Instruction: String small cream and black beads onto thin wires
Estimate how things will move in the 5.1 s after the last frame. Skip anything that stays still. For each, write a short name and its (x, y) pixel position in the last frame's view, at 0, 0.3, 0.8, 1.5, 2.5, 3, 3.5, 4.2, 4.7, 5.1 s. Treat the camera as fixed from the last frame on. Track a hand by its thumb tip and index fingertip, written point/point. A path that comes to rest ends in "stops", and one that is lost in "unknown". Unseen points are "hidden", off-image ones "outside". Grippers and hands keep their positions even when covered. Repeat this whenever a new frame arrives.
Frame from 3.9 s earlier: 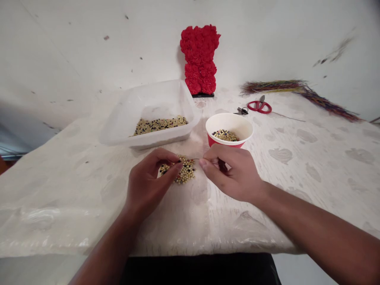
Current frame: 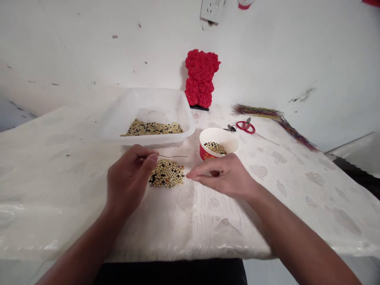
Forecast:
thin dark wire: (170, 156) (175, 158) (181, 163) (179, 167) (187, 168) (186, 171) (184, 174) (180, 185) (176, 193) (175, 196)
left hand: (156, 155)/(155, 157) (157, 158)/(158, 158) (169, 167)/(170, 168) (171, 171)/(171, 172) (152, 190)/(153, 183) (153, 185)/(154, 182) (152, 185)/(149, 186) (158, 190)/(155, 186) (162, 191)/(160, 188) (162, 192)/(160, 188)
right hand: (195, 176)/(194, 178) (188, 176)/(190, 178) (187, 168)/(190, 171) (187, 167)/(188, 181) (190, 165)/(193, 178) (188, 167)/(192, 184) (187, 169)/(191, 183) (187, 184)/(189, 193) (184, 198)/(188, 206) (184, 203)/(186, 208)

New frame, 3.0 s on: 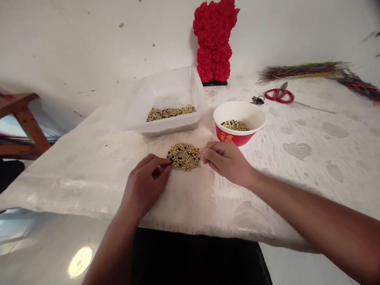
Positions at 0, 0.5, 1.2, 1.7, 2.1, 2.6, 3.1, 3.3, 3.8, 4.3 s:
thin dark wire: (199, 153) (198, 155) (192, 166) (189, 174) (189, 177) stops
left hand: (170, 168)/(171, 164) (169, 167)/(168, 168) (173, 171)/(169, 168) (176, 173)/(173, 169) (176, 173)/(174, 170) (177, 173)/(174, 170) (177, 173)/(174, 170) (176, 173)/(173, 170) (176, 172)/(173, 170) (178, 177)/(177, 174)
right hand: (200, 149)/(206, 165) (200, 151)/(205, 164) (200, 166)/(203, 174) (197, 179)/(202, 187) (197, 184)/(200, 189) (197, 186)/(200, 191) (198, 185)/(199, 190) (198, 184)/(199, 190) (198, 185)/(201, 190) (196, 180)/(201, 189)

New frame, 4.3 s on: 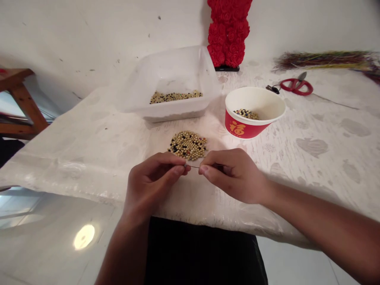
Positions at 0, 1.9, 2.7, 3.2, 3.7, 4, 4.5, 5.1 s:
thin dark wire: (194, 167) (166, 151) (204, 146) (212, 140) (210, 147) (208, 146) (206, 149) (206, 155)
left hand: (183, 164)/(182, 161) (157, 151)/(157, 154) (185, 163)/(185, 166) (169, 158)/(168, 146) (169, 148)/(169, 150) (167, 148)/(167, 151) (168, 153)/(173, 154) (178, 137)/(178, 136)
right hand: (203, 169)/(207, 179) (374, 25)/(373, 13) (210, 147)/(215, 165) (219, 142)/(231, 160) (218, 149)/(231, 163) (215, 146)/(229, 164) (215, 149)/(232, 164) (216, 155)/(220, 165)

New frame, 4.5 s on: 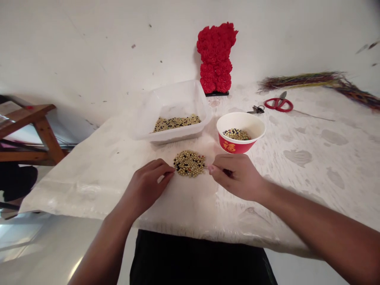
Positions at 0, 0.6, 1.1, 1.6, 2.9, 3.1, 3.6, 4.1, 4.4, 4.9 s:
thin dark wire: (204, 167) (205, 173) (199, 183) (200, 182) (199, 188) (199, 189) (200, 184) (208, 182) (207, 188) (203, 180)
left hand: (173, 172)/(178, 172) (181, 158)/(181, 157) (187, 180)/(187, 177) (189, 183)/(190, 191) (190, 187)/(190, 196) (191, 187)/(191, 197) (194, 186)/(195, 195) (201, 189)/(205, 194) (204, 190)/(207, 193) (196, 182)/(196, 179)
right hand: (211, 167)/(227, 179) (213, 172)/(217, 180) (211, 182)/(215, 188) (213, 185)/(218, 191) (201, 182)/(213, 189) (204, 188)/(214, 193) (206, 181)/(213, 186) (209, 181)/(215, 182) (207, 192)/(212, 191) (207, 185)/(211, 189)

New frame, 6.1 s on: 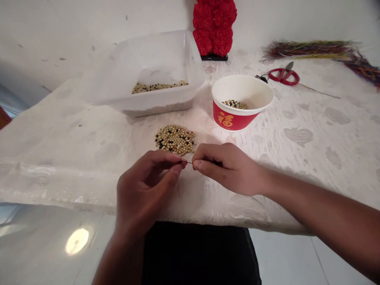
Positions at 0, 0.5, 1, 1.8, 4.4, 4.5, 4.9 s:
thin dark wire: (189, 162) (190, 164) (190, 165) (189, 166) hidden (172, 152) (170, 153)
left hand: (182, 164)/(178, 160) (182, 163)/(180, 160) (184, 164)/(180, 161) (184, 164)/(184, 166) unknown
right hand: (194, 164)/(199, 172) (195, 164)/(200, 174) (195, 163)/(201, 173) (195, 165)/(197, 172) (212, 140)/(214, 148) (209, 148)/(208, 153) (202, 158)/(203, 160)

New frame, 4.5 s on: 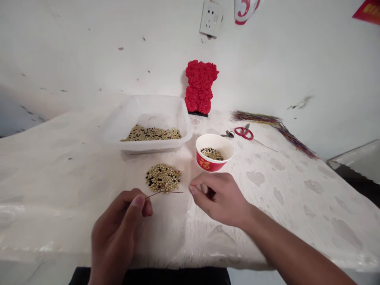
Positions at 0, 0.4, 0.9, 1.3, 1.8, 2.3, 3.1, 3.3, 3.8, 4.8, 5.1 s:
thin dark wire: (164, 192) (163, 193) (174, 196) (179, 191) (179, 190) (181, 188) (173, 198) (173, 200) (173, 200) (176, 203) (176, 203)
left hand: (141, 196)/(145, 210) (139, 197)/(142, 210) (162, 197)/(163, 209) (142, 183)/(145, 179) (146, 175)/(145, 174) (146, 173)/(144, 175) (159, 198)/(158, 195) (161, 199)/(159, 196) (162, 199)/(158, 196) (170, 205)/(169, 204) (170, 205)/(171, 203)
right hand: (193, 189)/(193, 193) (188, 197)/(188, 198) (182, 206)/(186, 209) (187, 192)/(197, 204) (186, 192)/(194, 203) (187, 193)/(196, 203) (184, 206)/(187, 211) stops

